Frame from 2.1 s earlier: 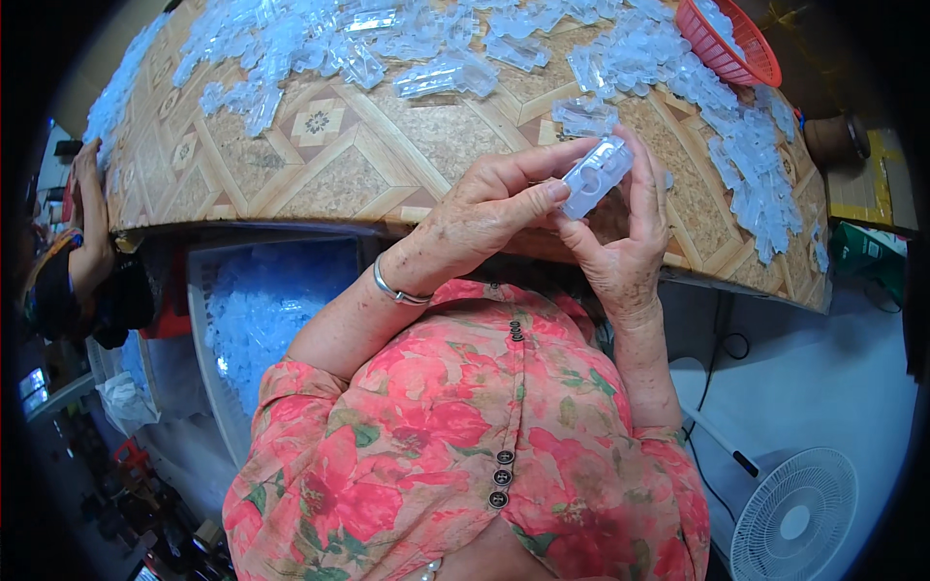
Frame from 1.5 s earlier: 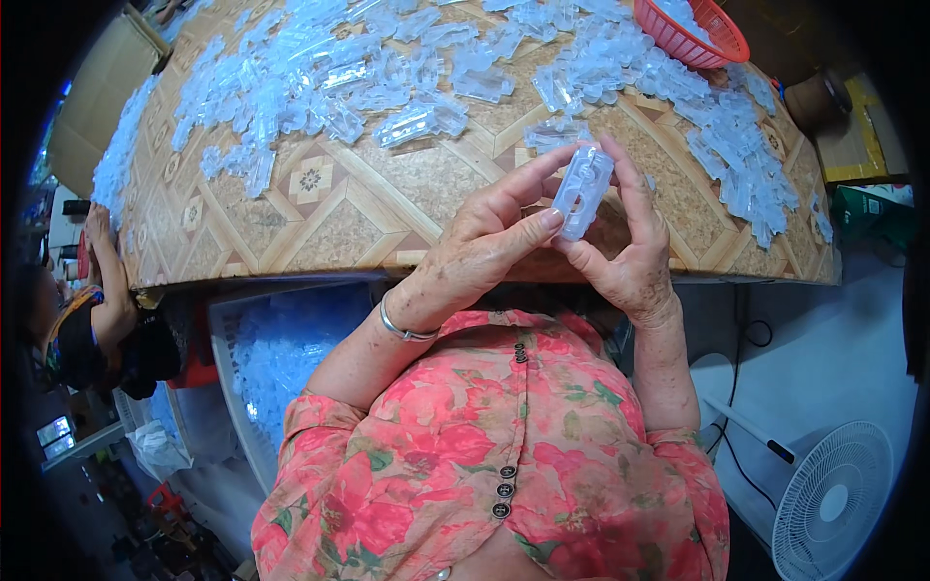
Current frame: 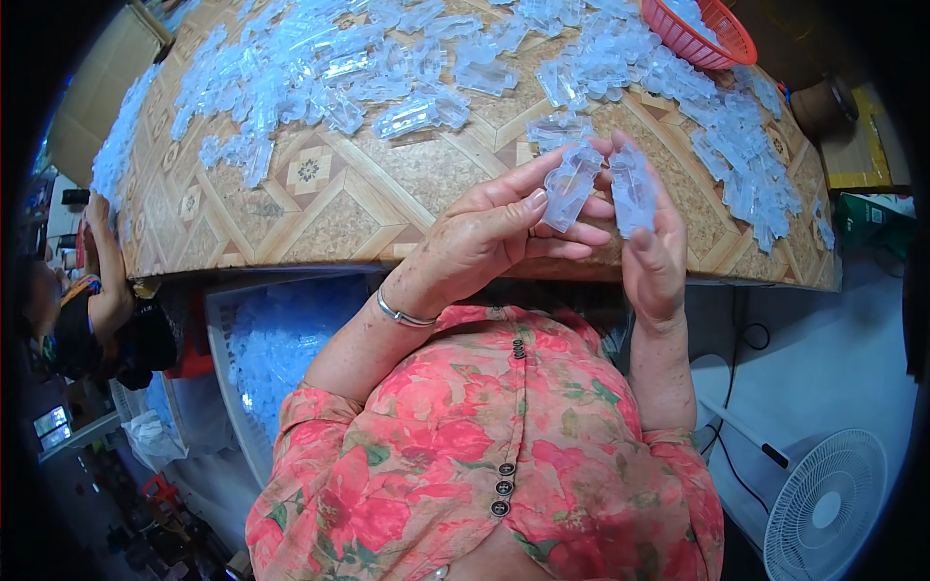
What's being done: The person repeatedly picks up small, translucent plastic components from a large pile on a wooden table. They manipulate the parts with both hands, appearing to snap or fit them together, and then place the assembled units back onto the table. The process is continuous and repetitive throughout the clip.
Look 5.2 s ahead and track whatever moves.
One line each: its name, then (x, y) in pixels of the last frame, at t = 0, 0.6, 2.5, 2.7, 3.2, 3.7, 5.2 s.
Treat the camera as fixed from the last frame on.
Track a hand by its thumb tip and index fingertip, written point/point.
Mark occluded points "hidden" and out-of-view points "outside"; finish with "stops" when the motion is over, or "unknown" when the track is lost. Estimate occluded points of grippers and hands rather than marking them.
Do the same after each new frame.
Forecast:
clear plastic shell half with round hole: (571, 186) (574, 185) (580, 209) (570, 210) (567, 211) (584, 219) hidden
clear plastic shell half: (632, 190) (588, 199) (583, 213) (573, 214) (571, 215) (588, 224) hidden
small round plastic button: (651, 183) (651, 183) (615, 201) hidden hidden hidden hidden
left hand: (545, 188)/(580, 157) (557, 208)/(570, 148) (556, 227)/(573, 183) (558, 225)/(569, 189) (558, 230)/(559, 173) (574, 211)/(587, 195) (279, 256)/(266, 214)
right hand: (632, 226)/(618, 135) (557, 240)/(604, 144) (610, 210)/(614, 183) (575, 221)/(575, 191) (587, 208)/(601, 161) (583, 193)/(587, 208) (600, 214)/(589, 199)

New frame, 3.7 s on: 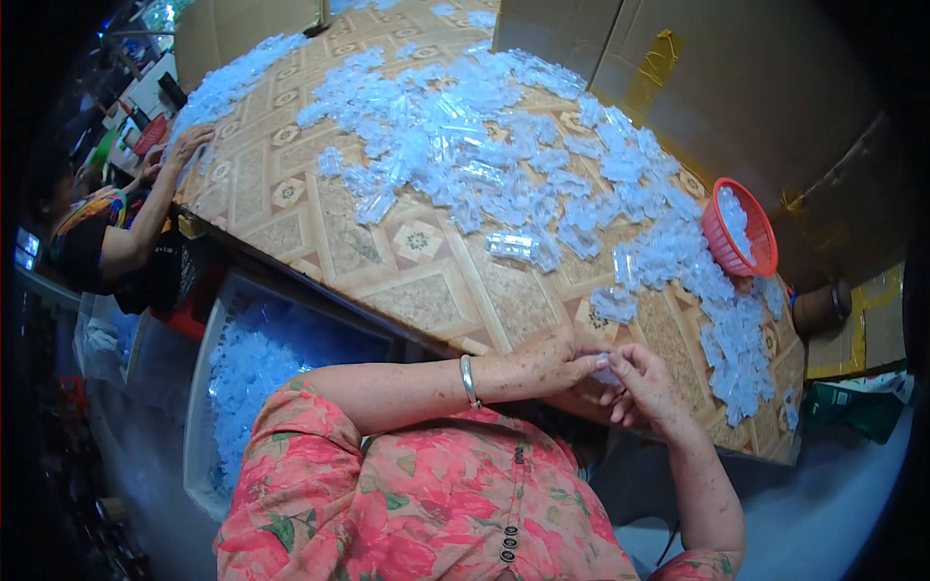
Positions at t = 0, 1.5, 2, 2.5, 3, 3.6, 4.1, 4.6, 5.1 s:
pile of translucent plastic parts: (458, 131) (458, 131) (458, 131) (527, 158) (504, 167) (512, 192) (484, 228) (526, 206) (579, 245)
left hand: (602, 364)/(613, 355) (367, 295)/(371, 254) (550, 99)/(541, 70) (565, 98)/(538, 68) (511, 103)/(491, 70) (490, 91)/(477, 66) (381, 91)/(357, 85) (523, 103)/(509, 96) (584, 267)/(591, 206)
right hand: (612, 353)/(608, 364) (617, 372)/(611, 358) (608, 400)/(609, 390) (609, 411)/(609, 398) (613, 409)/(618, 403) (610, 426)/(610, 415) (613, 417)/(612, 403) (610, 391)/(614, 383) (618, 336)/(625, 317)

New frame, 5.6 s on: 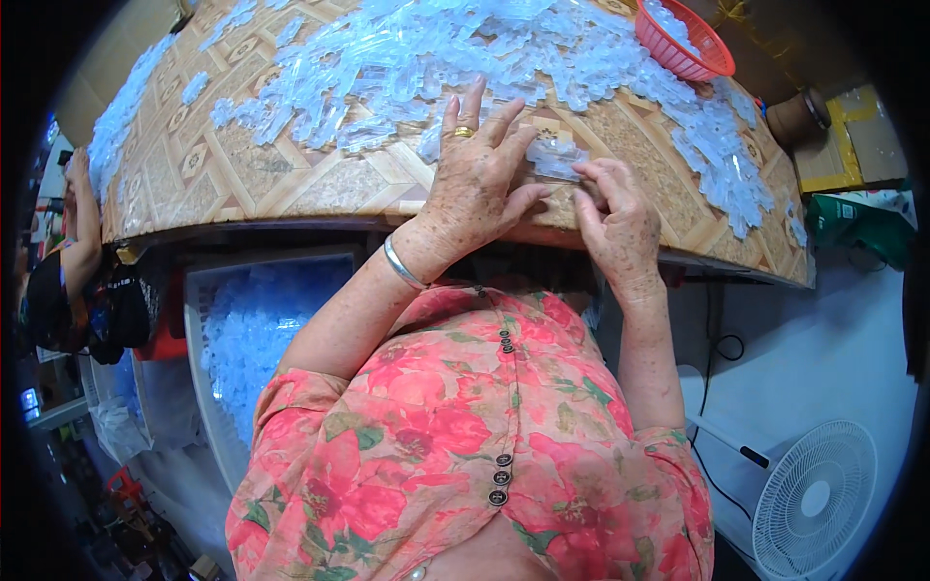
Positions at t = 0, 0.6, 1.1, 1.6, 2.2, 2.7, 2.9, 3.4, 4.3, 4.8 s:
clear plastic shell half with round hole: (557, 158) (558, 170) (554, 158) (554, 150) (558, 145) (555, 143) (558, 141) (551, 144) (581, 164) (585, 173)
clear plastic shell half: hidden (675, 154) (648, 163) (652, 162) (630, 179) (618, 181) (641, 172) (605, 177) (591, 180) (591, 183)
left hand: (538, 184)/(536, 130) (539, 191)/(541, 143) (554, 181)/(534, 143) (552, 172)/(552, 130) (521, 124)/(550, 127) (516, 129)/(545, 129) (520, 126)/(547, 128) (531, 134)/(554, 132) (572, 178)/(581, 142) (575, 186)/(584, 138)
right hand: (582, 195)/(581, 171) (676, 179)/(689, 162) (650, 191)/(661, 163) (655, 189)/(670, 152) (650, 195)/(661, 164) (617, 192)/(645, 165) (617, 190)/(641, 160) (589, 199)/(629, 150) (561, 216)/(607, 140) (556, 219)/(610, 142)

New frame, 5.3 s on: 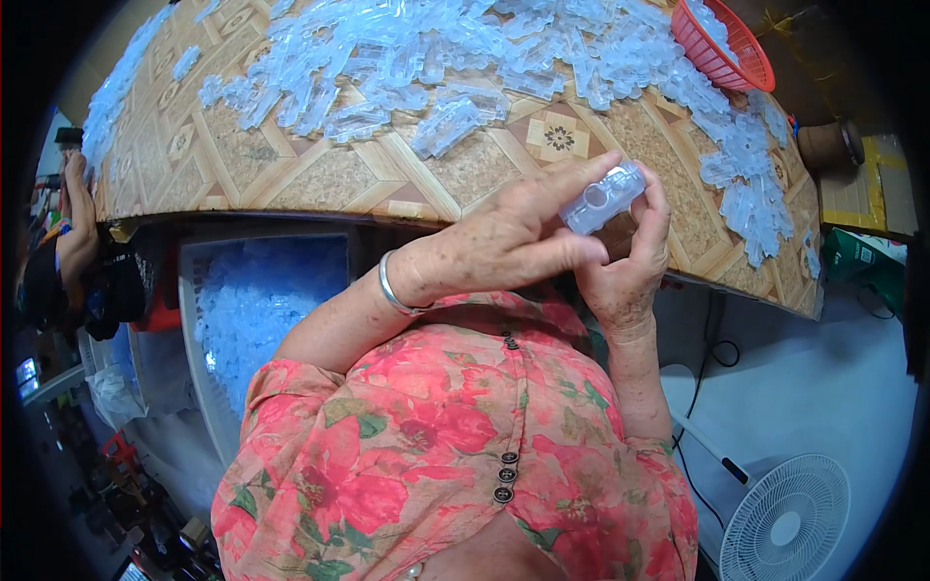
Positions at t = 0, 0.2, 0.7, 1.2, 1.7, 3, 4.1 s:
clear plastic shell half with round hole: (602, 198) (593, 185) (575, 185) (577, 183) (575, 177) (571, 172) (582, 185)
clear plastic shell half: (606, 202) (597, 190) (577, 190) (580, 188) (578, 181) (575, 178) (586, 190)
small round plastic button: hidden hidden hidden hidden (673, 118) (616, 163) hidden
left hand: (594, 239)/(617, 153) (583, 217)/(603, 155) (550, 199)/(558, 164) (552, 203)/(559, 164) (558, 198)/(563, 147) (558, 180)/(556, 121) (577, 176)/(591, 163)
right hand: (557, 226)/(634, 164) (569, 219)/(626, 156) (579, 207)/(599, 173) (648, 129)/(663, 105) (665, 128)/(672, 108) (607, 167)/(617, 142) (580, 169)/(590, 170)

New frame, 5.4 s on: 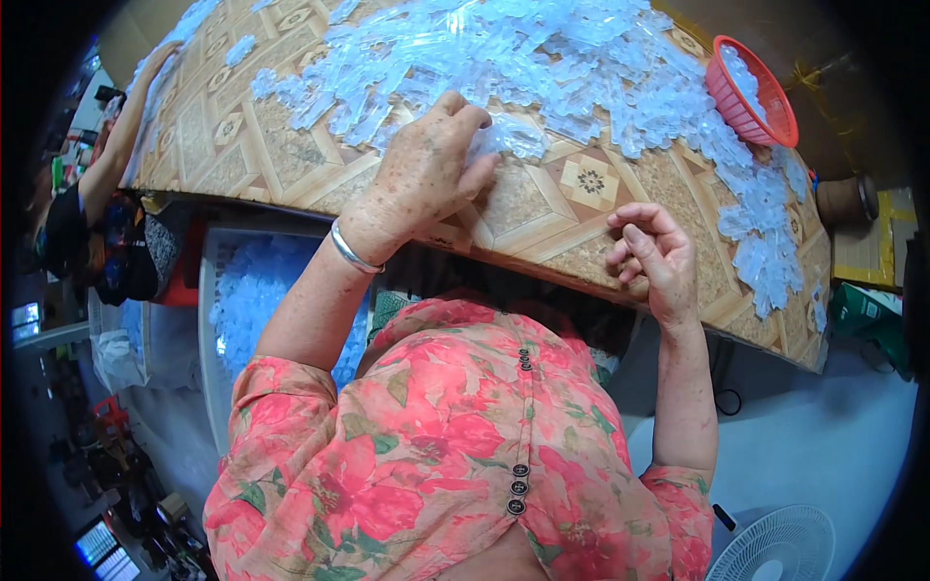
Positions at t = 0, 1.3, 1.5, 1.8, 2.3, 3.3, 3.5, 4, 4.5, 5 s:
clear plastic shell half with rounded end: (482, 142) (607, 222) (607, 218) (604, 216) stops
clear plastic shell half: hidden (731, 220) (727, 222) (677, 221) (705, 258) (651, 233) (649, 239) (646, 234) (692, 242) (686, 242)
left hand: (491, 154)/(485, 120) (587, 237)/(589, 200) (586, 235)/(586, 199) (588, 234)/(584, 198) (589, 232)/(584, 194) (590, 228)/(583, 191) stops
right hand: (624, 224)/(618, 213) (704, 228)/(719, 214) (709, 240)/(723, 228) (672, 254)/(681, 240) (711, 286)/(715, 268) (632, 256)/(676, 206) (628, 260)/(670, 215) (636, 263)/(649, 210) (742, 257)/(665, 217) (724, 238)/(679, 226)

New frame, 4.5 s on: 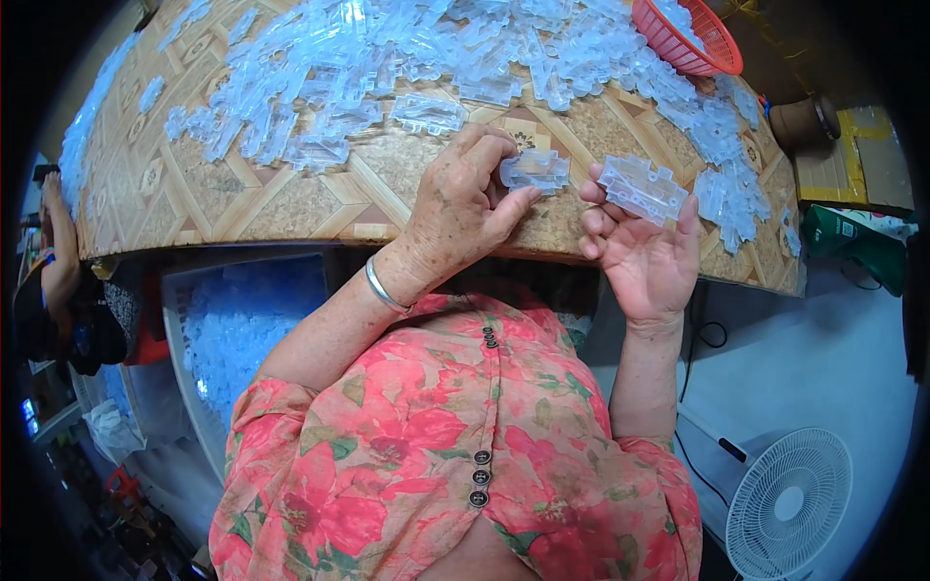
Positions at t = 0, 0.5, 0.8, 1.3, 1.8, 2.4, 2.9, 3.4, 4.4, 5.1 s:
clear plastic shell half with rounded end: (535, 171) (536, 173) (538, 176) (533, 169) (521, 149) (511, 137) (507, 142) (504, 149) (529, 177) (526, 176)
clear plastic shell half: (551, 83) (551, 83) (551, 83) (551, 84) (553, 100) (575, 149) (547, 151) (537, 156) (525, 117) (531, 115)
left hand: (526, 187)/(514, 154) (527, 187)/(518, 155) (529, 191)/(521, 155) (525, 188)/(513, 150) (509, 168)/(495, 140) (505, 158)/(490, 135) (511, 163)/(495, 130) (513, 171)/(509, 116) (528, 197)/(531, 142) (491, 163)/(495, 127)
right hand: (701, 196)/(608, 167) (677, 179)/(627, 173) (660, 146)/(644, 166) (565, 121)/(574, 94) (567, 135)/(574, 106) (580, 193)/(588, 170) (542, 196)/(562, 130) (521, 200)/(554, 116) (595, 166)/(587, 130) (567, 149)/(561, 118)

